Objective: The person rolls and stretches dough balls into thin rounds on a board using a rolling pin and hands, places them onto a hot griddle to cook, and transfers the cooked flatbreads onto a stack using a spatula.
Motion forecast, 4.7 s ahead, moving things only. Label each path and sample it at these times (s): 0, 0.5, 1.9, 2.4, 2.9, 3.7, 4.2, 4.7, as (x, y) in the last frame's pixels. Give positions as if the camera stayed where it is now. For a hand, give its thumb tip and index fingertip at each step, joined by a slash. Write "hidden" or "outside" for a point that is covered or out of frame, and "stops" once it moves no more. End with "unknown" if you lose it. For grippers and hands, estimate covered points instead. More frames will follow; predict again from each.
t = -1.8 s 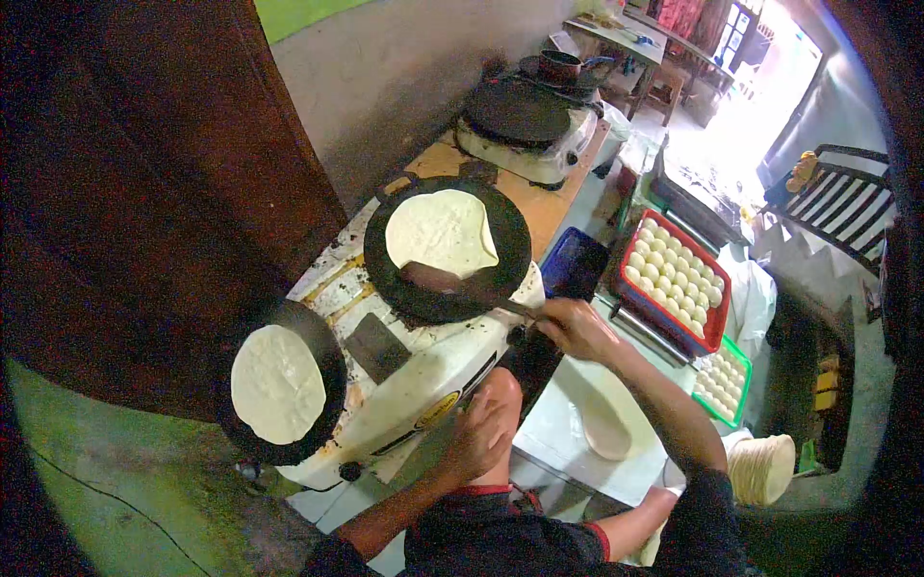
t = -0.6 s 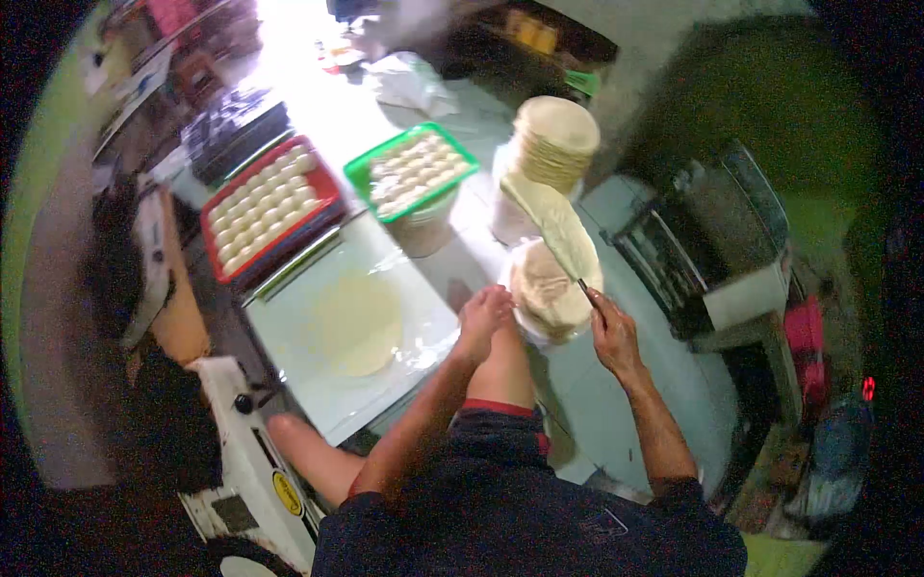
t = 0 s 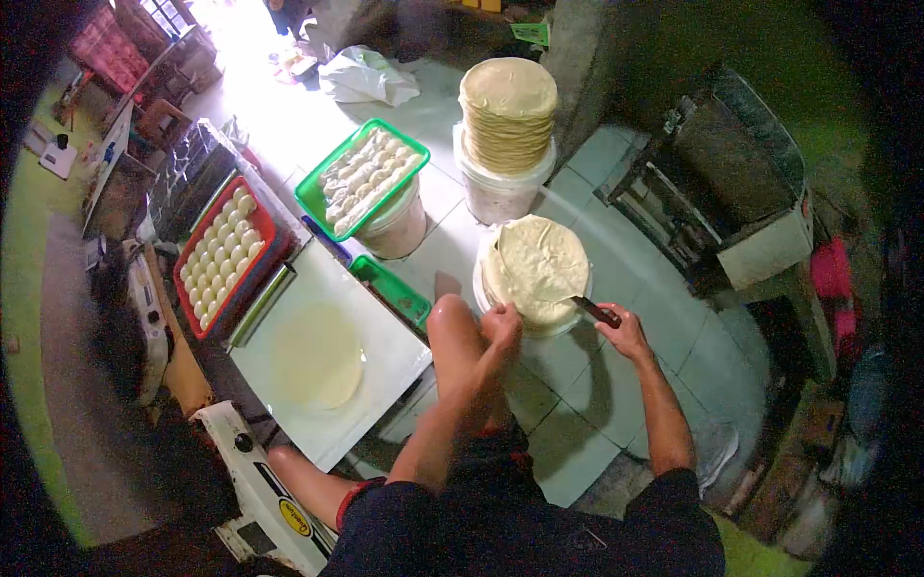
long dark spatula: (585, 306) (545, 267) hidden hidden (497, 276) stops
clear plastic sheet: (332, 356) (332, 356) (332, 356) (332, 356) (332, 356) (332, 356) (332, 356) (248, 284)
thin round flatbread: (318, 355) (318, 355) (320, 358) (320, 353) (294, 419) (183, 481) (193, 468) (193, 468)
left hand: (515, 302)/(512, 312) (550, 377)/(556, 350) (278, 379)/(264, 372) (283, 371)/(294, 372) (272, 435)/(286, 430) (200, 505)/(199, 497) (205, 489)/(208, 487) (215, 356)/(231, 365)
right hand: (598, 325)/(600, 307) (583, 320)/(587, 324) (282, 349)/(273, 352) (289, 339)/(292, 342) (247, 422)/(239, 423) (188, 469)/(184, 464) (206, 471)/(204, 455) (237, 258)/(242, 252)

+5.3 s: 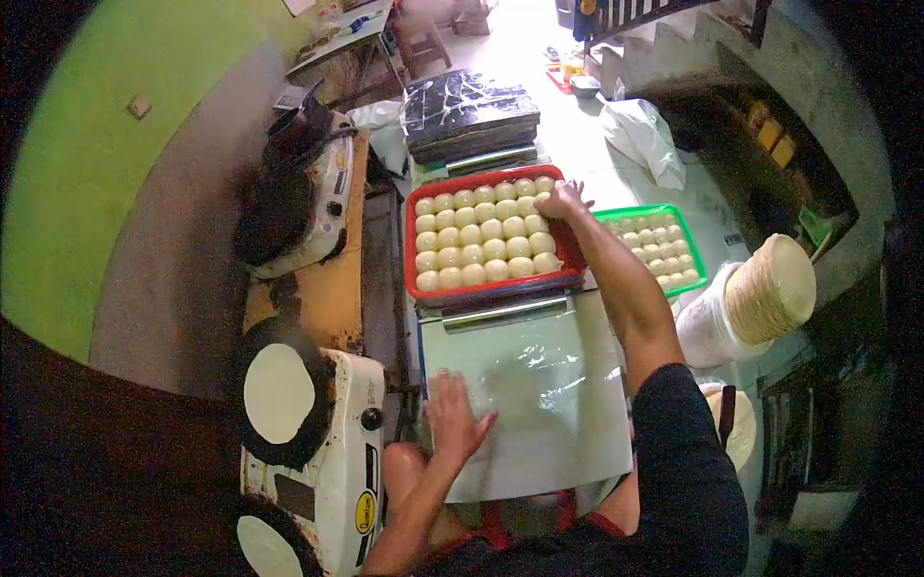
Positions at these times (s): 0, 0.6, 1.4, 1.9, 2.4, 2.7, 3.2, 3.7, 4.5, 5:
steel rolling pin: (504, 313) (504, 313) (504, 313) (526, 408) (521, 385) (524, 392) (527, 395) (526, 391) (528, 403) (523, 375)
clear plastic sheet: (527, 401) (494, 285) (529, 399) (528, 417) (525, 408) stops
pale piece of dough: (546, 203) (528, 409) stops
left hand: (482, 411)/(454, 378) (463, 322)/(461, 319) (491, 477)/(496, 470) (527, 487)/(530, 479) (526, 488)/(529, 482) (524, 487)/(530, 479) (522, 489)/(529, 482) (522, 490)/(529, 483) (524, 487)/(530, 481) (536, 484)/(535, 470)
right hand: (537, 206)/(555, 185) (529, 408)/(526, 383) (612, 318)/(607, 294) (509, 419)/(492, 397) (508, 404)/(493, 383) (502, 413)/(494, 388) (506, 418)/(500, 394) (508, 399)/(512, 387) (504, 431)/(496, 417) (521, 391)/(497, 371)

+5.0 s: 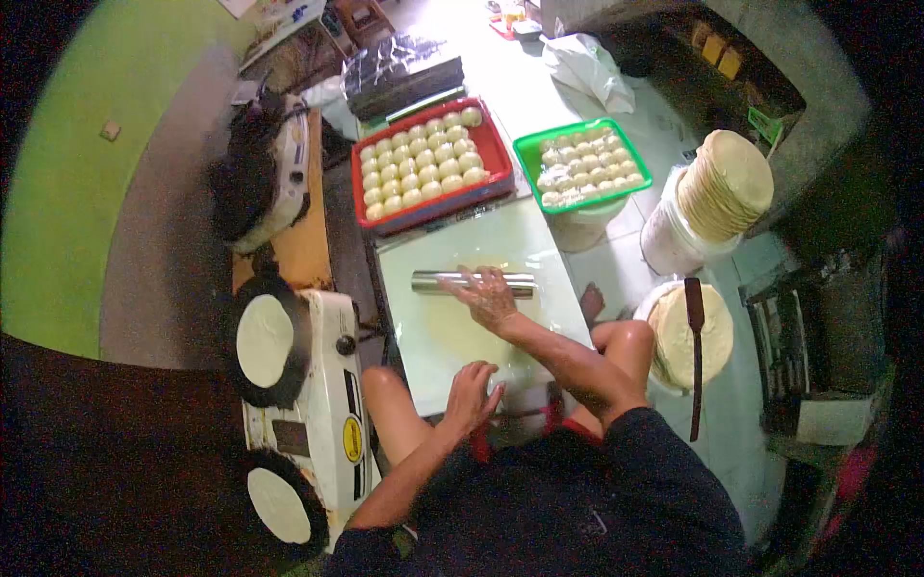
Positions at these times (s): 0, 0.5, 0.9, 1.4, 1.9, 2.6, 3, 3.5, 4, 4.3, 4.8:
long dark spatula: (697, 353) (694, 329) (677, 327) (294, 535) (271, 532) (282, 498) (285, 502) (374, 459) (752, 394) (742, 412) (727, 375)
steel rolling pin: (474, 283) (449, 230) stops
thin round flatbread: (277, 505) (277, 505) (277, 505) (277, 505) (267, 526) (288, 500) (275, 506) (314, 435) (749, 305) (702, 334) (690, 333)
left hand: (497, 381)/(493, 366) (491, 289)/(468, 261) (447, 352)/(416, 324) (377, 472)/(363, 461) (381, 499)/(371, 489) (268, 485)/(255, 493) (220, 508)/(221, 516) (212, 455)/(202, 446) (646, 315)/(651, 318) (666, 329)/(667, 338) (667, 346)/(656, 347)
right hand: (469, 293)/(442, 275) (680, 346)/(711, 321) (682, 389)/(691, 373) (350, 514)/(327, 510) (292, 523)/(281, 519) (330, 480)/(315, 477) (307, 495)/(300, 490) (433, 464)/(416, 454) (745, 428)/(751, 414) (745, 440)/(742, 430) (733, 407)/(736, 403)

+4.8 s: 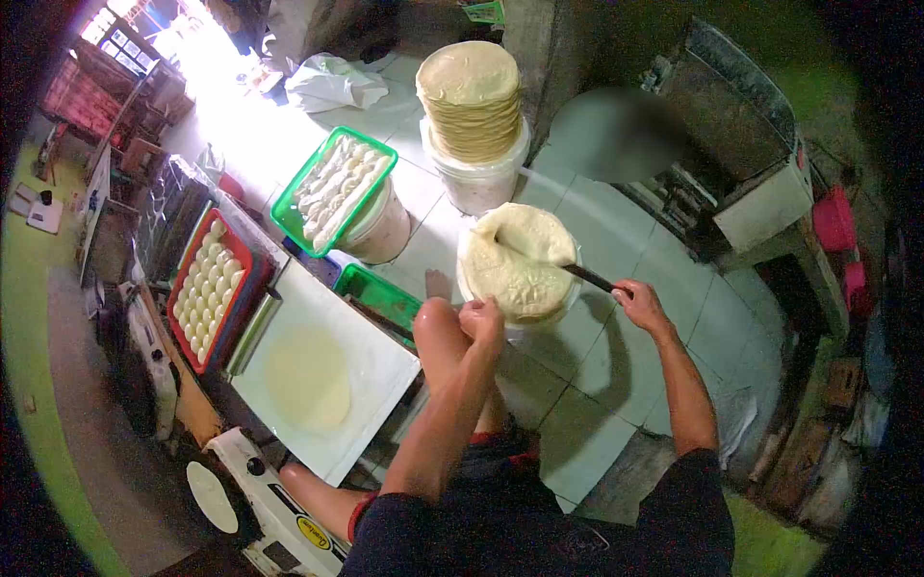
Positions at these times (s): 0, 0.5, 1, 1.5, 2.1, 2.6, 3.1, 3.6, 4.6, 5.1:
long dark spatula: (580, 274) (514, 272) (460, 291) stops
clear plastic sheet: (318, 375) (318, 375) (320, 370) (200, 324) (209, 314) stops
pale piece of dough: (308, 379) (308, 379) (308, 379) (308, 379) (311, 378) (311, 413) outside outside outside outside
left hand: (492, 295)/(485, 302) (446, 351)/(423, 332) (310, 417)/(298, 407) (172, 357)/(153, 349) (280, 395)/(277, 393) (306, 427)/(327, 431) outside outside (235, 561)/(228, 557) (196, 420)/(199, 416)
right hand: (614, 296)/(617, 289) (551, 323)/(556, 321) (441, 334)/(440, 321) (262, 361)/(266, 359) (284, 364)/(285, 359) (273, 423)/(265, 430) outside outside (253, 469)/(263, 459) (251, 459)/(260, 450)

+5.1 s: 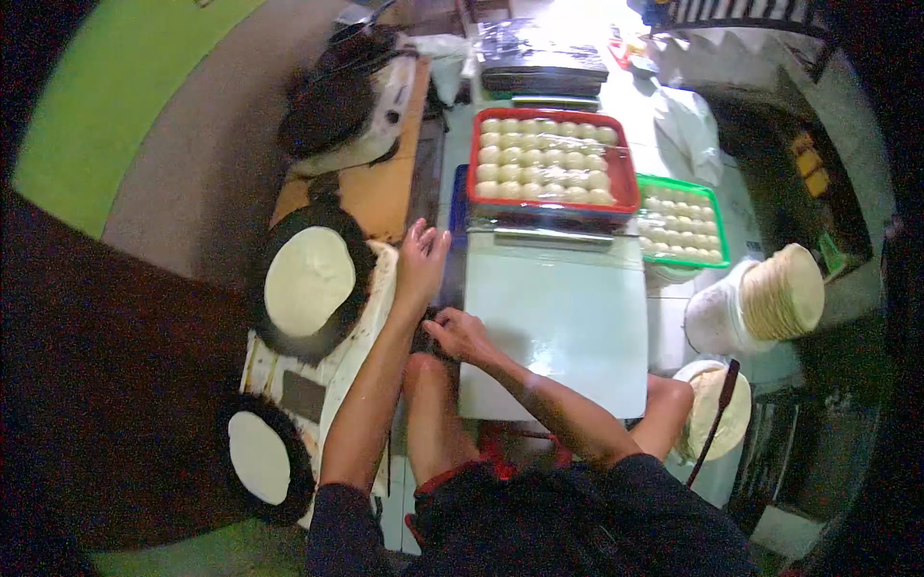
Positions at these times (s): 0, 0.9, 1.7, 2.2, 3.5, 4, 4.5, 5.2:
steel rolling pin: (552, 238) (552, 238) (552, 238) (552, 238) (552, 238) (544, 261) (546, 328) (547, 307)
clear plastic sheet: (550, 173) (547, 316) (558, 329) (556, 330) (557, 325) (554, 333) (552, 337) (550, 329)
pale piece of dough: (601, 198) (601, 198) (602, 198) (593, 191) (558, 332) stops
left hand: (440, 233)/(431, 228) (515, 316)/(508, 272) (535, 322)/(532, 285) (536, 309)/(525, 297) (521, 370)/(513, 365) (537, 415)/(539, 407) stops
right hand: (433, 321)/(442, 320) (493, 162)/(499, 136) (575, 201)/(587, 190) (579, 199)/(590, 188) (621, 339)/(627, 319) (536, 283)/(523, 250) (534, 346)/(522, 322) (524, 316)/(529, 290)

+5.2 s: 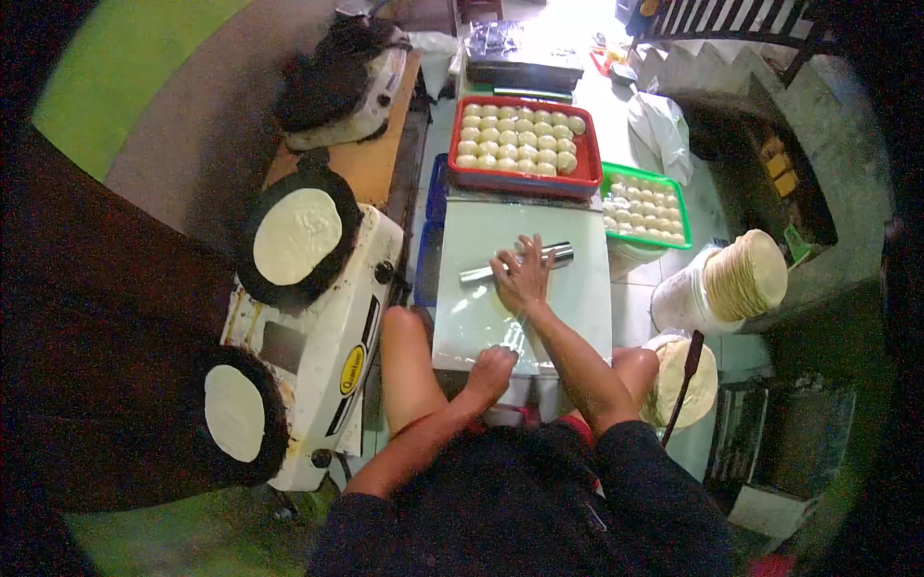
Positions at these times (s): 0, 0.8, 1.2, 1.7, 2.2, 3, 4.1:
long dark spatula: (684, 382) (684, 382) (684, 382) (684, 382) (684, 382) (677, 344) (252, 269)
steel rolling pin: (517, 264) (528, 274) (517, 277) (536, 284) (530, 230) (532, 211) (532, 211)
left hand: (504, 368)/(509, 365) (503, 369)/(509, 363) (503, 369)/(511, 362) (495, 370)/(502, 361) (528, 315)/(526, 291) (512, 310)/(501, 274) (323, 303)/(318, 288)
right hand: (497, 270)/(501, 247) (520, 264)/(525, 257) (509, 271)/(520, 229) (523, 300)/(516, 277) (519, 235)/(531, 204) (661, 408)/(670, 397) (333, 276)/(320, 267)

